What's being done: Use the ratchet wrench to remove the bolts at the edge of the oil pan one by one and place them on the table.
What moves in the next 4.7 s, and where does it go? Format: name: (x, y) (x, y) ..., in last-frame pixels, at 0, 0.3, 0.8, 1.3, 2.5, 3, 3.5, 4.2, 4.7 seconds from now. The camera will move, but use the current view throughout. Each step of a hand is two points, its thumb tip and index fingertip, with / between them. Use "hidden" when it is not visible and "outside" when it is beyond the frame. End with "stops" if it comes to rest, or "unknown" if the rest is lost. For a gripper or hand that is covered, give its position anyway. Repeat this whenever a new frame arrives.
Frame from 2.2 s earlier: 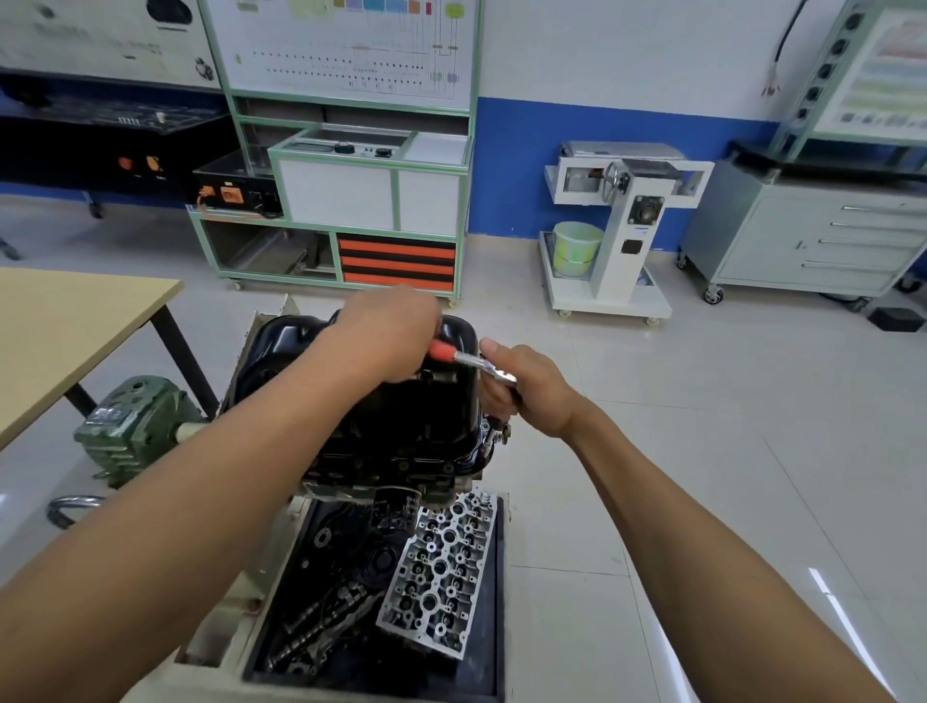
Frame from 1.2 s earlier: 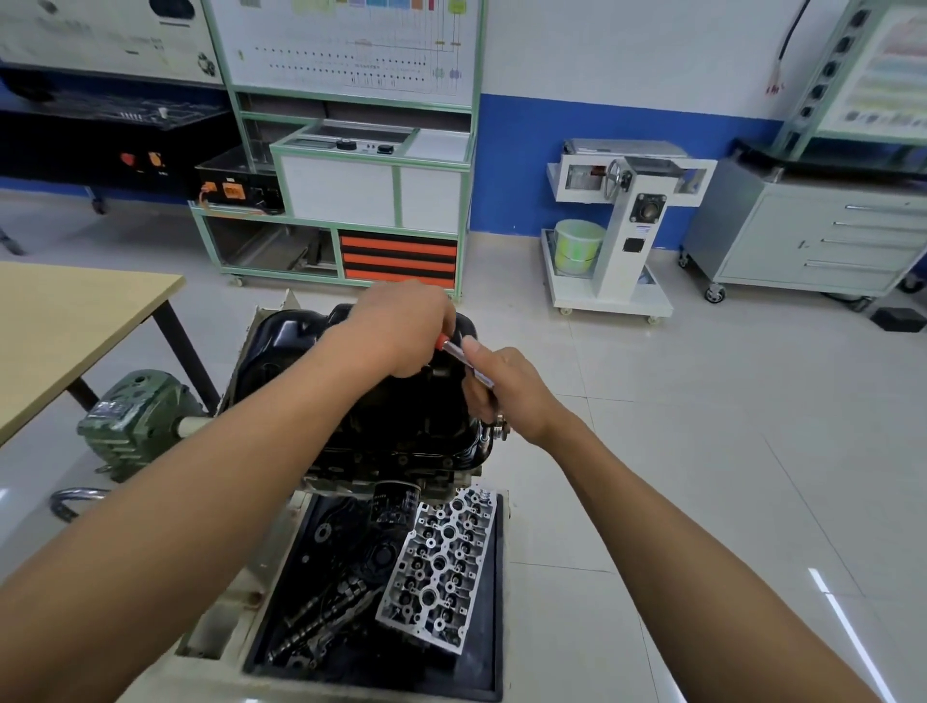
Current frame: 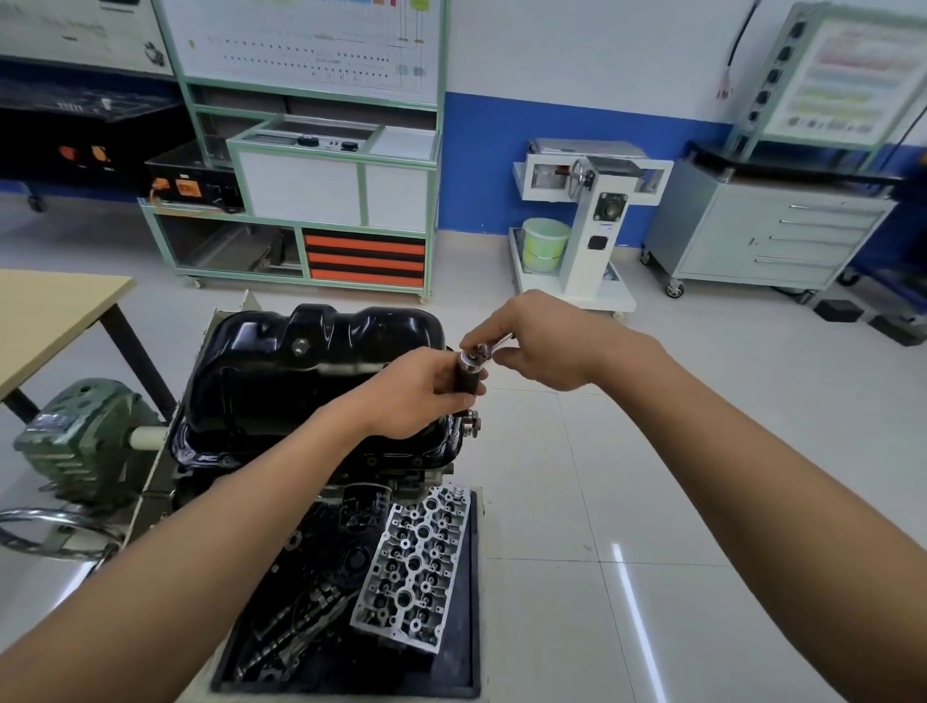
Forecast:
red-handled ratchet wrench with socket extension: (477, 357) (475, 362) (478, 363) (478, 374) (477, 362) (489, 392) (473, 368) (481, 363) (471, 401)
left hand: (469, 401)/(484, 381) (478, 392)/(474, 380) (472, 405)/(480, 387) (487, 408)/(470, 386) (466, 408)/(487, 382) (484, 413)/(470, 396) (465, 412)/(479, 387) (474, 411)/(482, 396) (469, 408)/(473, 391)
right hand: (500, 347)/(461, 351) (463, 387)/(477, 368) (503, 344)/(476, 350) (473, 389)/(487, 381) (498, 353)/(447, 359) (457, 367)/(511, 363) (485, 379)/(454, 369) (499, 366)/(472, 374) (449, 348)/(494, 367)

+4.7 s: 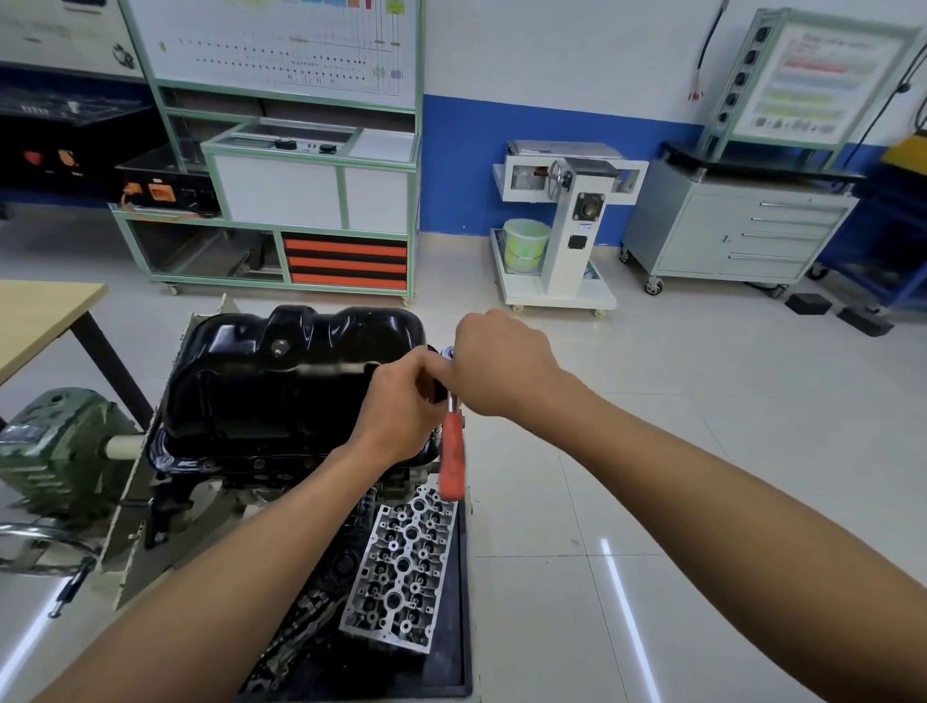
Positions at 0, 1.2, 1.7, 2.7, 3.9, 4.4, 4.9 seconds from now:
red-handled ratchet wrench with socket extension: (452, 397) (452, 365) (457, 396) (455, 371) (507, 363) (501, 363) (522, 364)
left hand: (450, 404)/(454, 387) (455, 415)/(466, 396) (469, 407)/(464, 400) (467, 415)/(446, 401) (447, 444)/(427, 450) (428, 439)/(429, 435) (438, 441)/(431, 435)
right hand: (428, 345)/(473, 362) (476, 364)/(428, 365) (429, 373)/(480, 382) (476, 374)/(480, 372) (536, 358)/(500, 356) (525, 360)/(498, 362) (544, 362)/(522, 364)

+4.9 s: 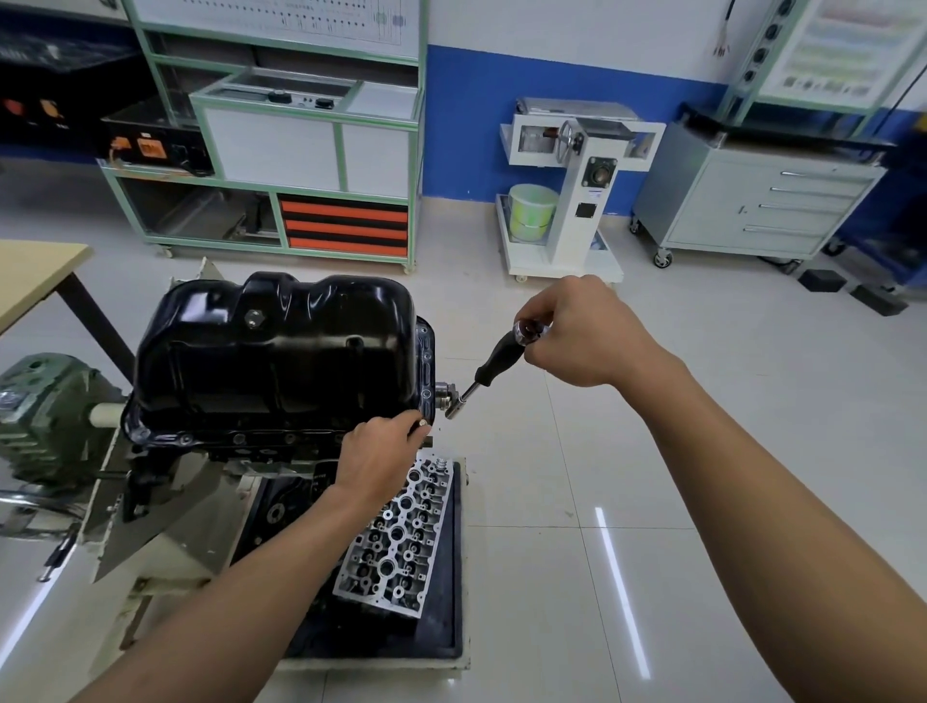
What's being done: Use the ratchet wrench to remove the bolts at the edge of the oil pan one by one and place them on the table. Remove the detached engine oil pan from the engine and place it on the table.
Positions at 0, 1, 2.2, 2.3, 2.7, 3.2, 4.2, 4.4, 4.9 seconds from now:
red-handled ratchet wrench with socket extension: (514, 342) (521, 342) (544, 404) (544, 408) (539, 413) (537, 410) outside outside outside
small metal bolt: hidden hidden hidden hidden (423, 422) (392, 418) outside outside outside
left hand: (426, 419)/(420, 412) (425, 418)/(418, 417) (434, 417)/(425, 409) (423, 419)/(428, 407) (429, 415)/(414, 422) (395, 426)/(398, 413) outside outside outside
right hand: (539, 340)/(515, 342) (541, 346)/(524, 344) (552, 393)/(539, 410) (553, 395)/(542, 413) (551, 403)/(541, 422) (550, 397)/(538, 419) outside outside outside

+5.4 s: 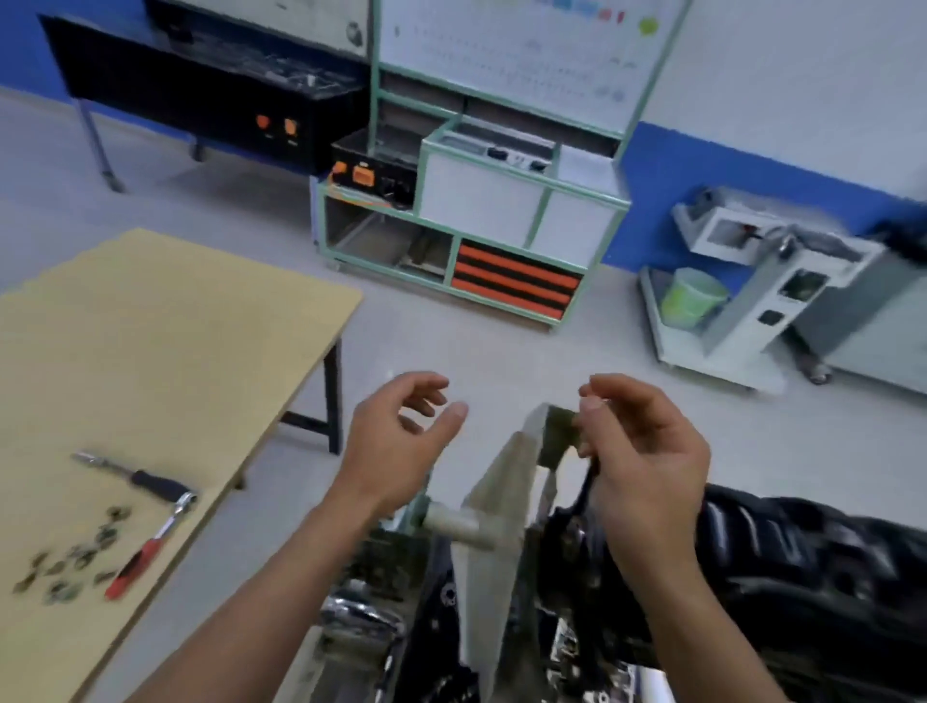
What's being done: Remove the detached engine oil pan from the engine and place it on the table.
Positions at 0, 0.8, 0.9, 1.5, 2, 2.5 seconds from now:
black engine oil pan: (804, 587) (813, 602) (824, 595) (611, 381) outside outside
left hand: (463, 403)/(451, 385) (738, 543)/(672, 471) (744, 536)/(679, 470) (500, 304)/(493, 264) outside outside
right hand: (579, 401)/(580, 388) outside/(913, 556) outside/(925, 542) (784, 312)/(716, 303) (86, 243)/(105, 253) (78, 349)/(84, 355)

